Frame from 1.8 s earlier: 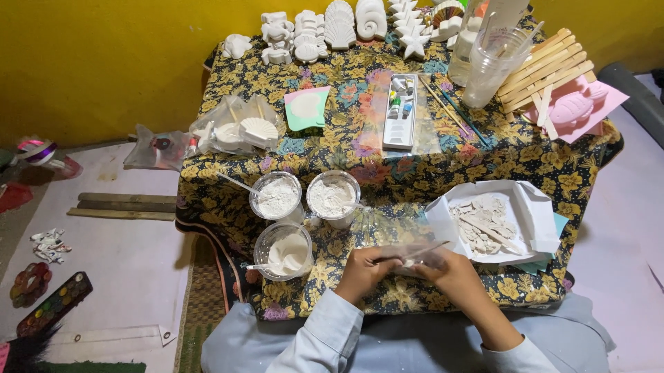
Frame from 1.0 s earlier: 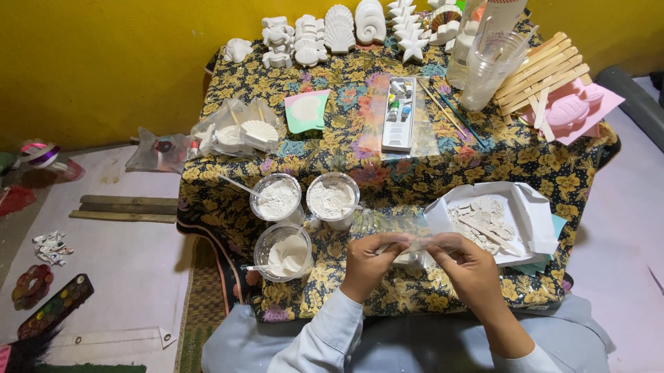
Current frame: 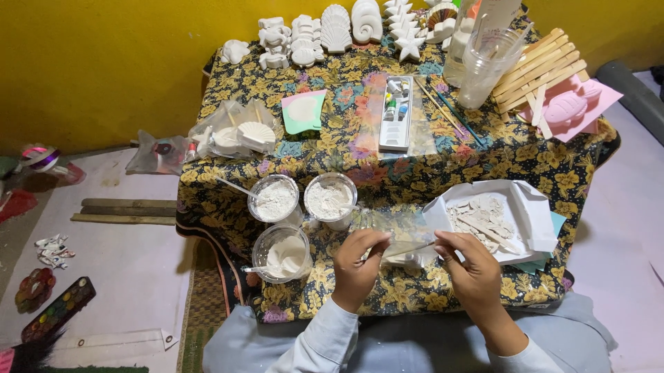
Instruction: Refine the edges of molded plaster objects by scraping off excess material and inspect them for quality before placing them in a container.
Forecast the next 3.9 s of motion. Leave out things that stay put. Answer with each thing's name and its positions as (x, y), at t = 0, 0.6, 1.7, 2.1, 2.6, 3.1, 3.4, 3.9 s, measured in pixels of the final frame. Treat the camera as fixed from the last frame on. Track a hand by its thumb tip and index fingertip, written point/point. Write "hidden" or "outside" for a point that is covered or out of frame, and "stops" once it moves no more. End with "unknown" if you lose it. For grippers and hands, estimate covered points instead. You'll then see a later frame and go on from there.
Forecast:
clear plastic bag with plaster piece and stick: (409, 250) (408, 252) (402, 251) (404, 256) (403, 260) (401, 264) (406, 265) (401, 263)
left hand: (387, 244)/(388, 235) (382, 246)/(385, 242) (387, 254)/(374, 239) (387, 256)/(388, 247) (385, 253)/(391, 253) (388, 249)/(387, 239) (397, 252)/(402, 239) (407, 269)/(407, 244)
right hand: (438, 250)/(437, 234) (444, 251)/(438, 245) (429, 251)/(417, 249) (433, 253)/(414, 244) (419, 258)/(416, 249) (438, 259)/(410, 255) (435, 260)/(414, 249) (432, 262)/(416, 251)

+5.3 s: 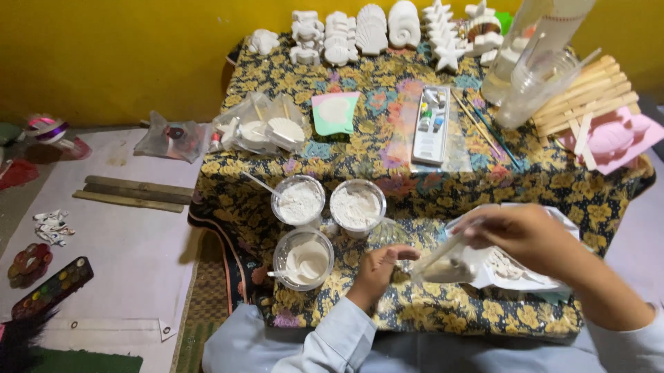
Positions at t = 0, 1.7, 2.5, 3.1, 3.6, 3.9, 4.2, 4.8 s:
clear plastic bag with plaster piece and stick: (448, 259) (240, 95) (192, 119) stops
white paper tray of plaster scraps: (519, 261) (519, 261) (519, 261) (519, 261) (519, 261) (470, 226) (475, 238) (489, 258)
box of paint tubes: (432, 125) (432, 125) (432, 125) (432, 125) (390, 118) (403, 129) stops
right hand: (469, 234)/(454, 231) (262, 69)/(268, 72) (246, 25)/(245, 22) (382, 164)/(374, 148) (419, 146)/(410, 135) (503, 199)/(510, 188) (513, 219)/(523, 213) (501, 204)/(504, 196)

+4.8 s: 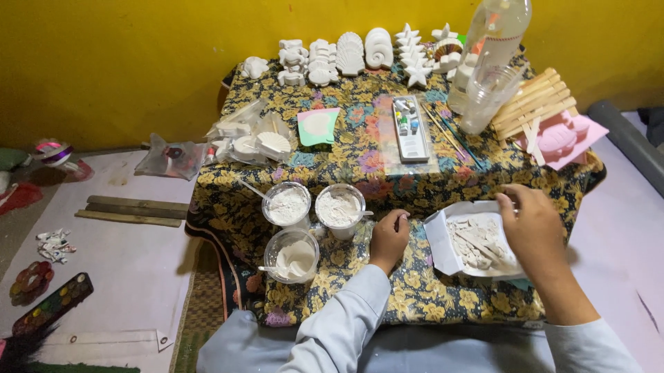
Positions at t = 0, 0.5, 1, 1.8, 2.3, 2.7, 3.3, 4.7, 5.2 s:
pink and green silicone mold with plaster cast: (317, 126) (316, 131) (331, 121) (404, 231) (399, 229) (400, 228) (400, 230) (399, 235) (407, 227)
left hand: (403, 218)/(409, 216) (397, 229)/(401, 230) (405, 223)/(409, 223) (369, 225)/(382, 218) (376, 219)/(377, 228) (379, 219)/(382, 230) (373, 226)/(376, 236) (398, 234)/(376, 230) (396, 228)/(383, 229)
right hand: (499, 197)/(502, 190) (331, 129)/(341, 133) (341, 118)/(343, 120) (423, 236)/(420, 240) (423, 221)/(416, 231) (428, 219)/(419, 233) (428, 221)/(421, 233) (427, 219)/(418, 225) (435, 221)/(429, 225)

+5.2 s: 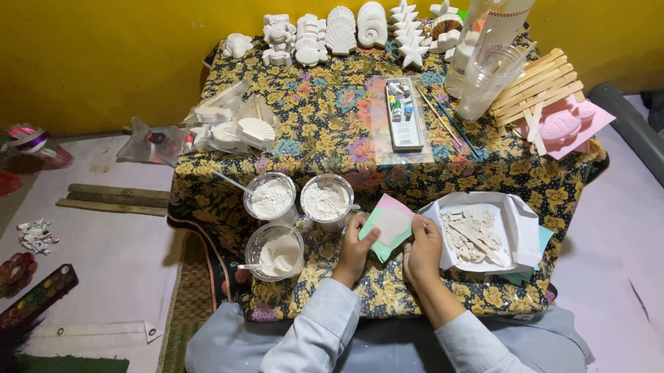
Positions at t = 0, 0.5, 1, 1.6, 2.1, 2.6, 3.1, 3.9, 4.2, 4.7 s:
pink and green silicone mold with plaster cast: (388, 226) (394, 203) (393, 209) (402, 214) (403, 211) (394, 212) (391, 216) (394, 221) (394, 222) (396, 226)
left hand: (378, 226)/(365, 227) (395, 209)/(375, 197) (390, 210)/(382, 202) (377, 207)/(381, 189) (403, 220)/(386, 201) (390, 213)/(386, 204) (401, 218)/(389, 205) (402, 225)/(391, 207) (403, 226)/(392, 210) (405, 230)/(396, 214)
right hand: (419, 217)/(413, 222) (424, 200)/(417, 202) (426, 205)/(417, 212) (428, 201)/(420, 198) (432, 202)/(427, 204) (420, 204)/(411, 205) (414, 206)/(407, 211) (413, 206)/(406, 208) (409, 207)/(401, 210) (406, 209)/(400, 217)

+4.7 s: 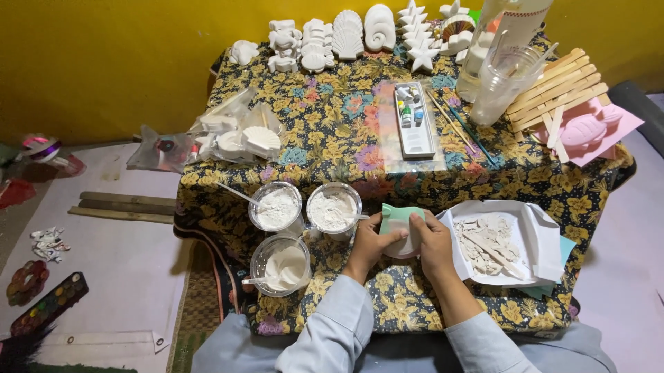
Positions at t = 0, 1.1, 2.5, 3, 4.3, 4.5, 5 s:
left hand: (409, 234)/(401, 218) (386, 210)/(389, 224) (410, 229)/(395, 206) (407, 228)/(394, 212) (377, 213)/(388, 210) stops
right hand: (410, 213)/(404, 221) (421, 205)/(414, 207) (421, 211)/(418, 215) (425, 210)/(421, 213) (411, 216)/(437, 195) (418, 217)/(448, 195) (406, 217)/(424, 199)

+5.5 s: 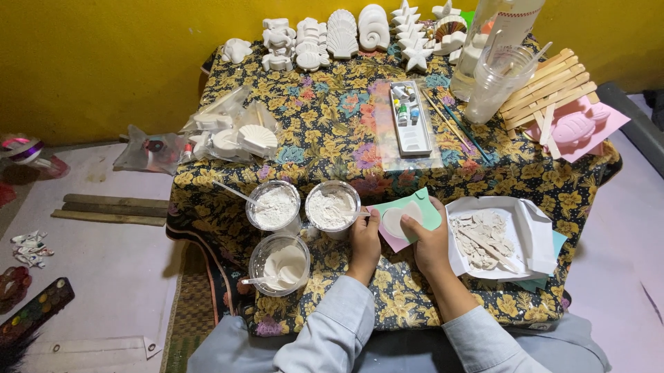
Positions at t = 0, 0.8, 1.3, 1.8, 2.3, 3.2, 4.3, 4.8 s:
pink and green silicone mold with plaster cast: (403, 220) (415, 211) (408, 215) (410, 211) (397, 217) (392, 224) stops
left hand: (373, 210)/(376, 203) (385, 212)/(390, 230) (373, 210)/(384, 220) (405, 215)/(384, 206) (400, 216)/(394, 206) (404, 221)/(392, 211) (403, 226)/(391, 202) (400, 224)/(391, 200)
right hand: (404, 216)/(428, 198) (414, 209)/(432, 195) (425, 211)/(424, 199) (428, 213)/(424, 207) (420, 215)/(413, 215) (417, 214)/(409, 229) (417, 214)/(414, 226) (417, 214)/(414, 226)

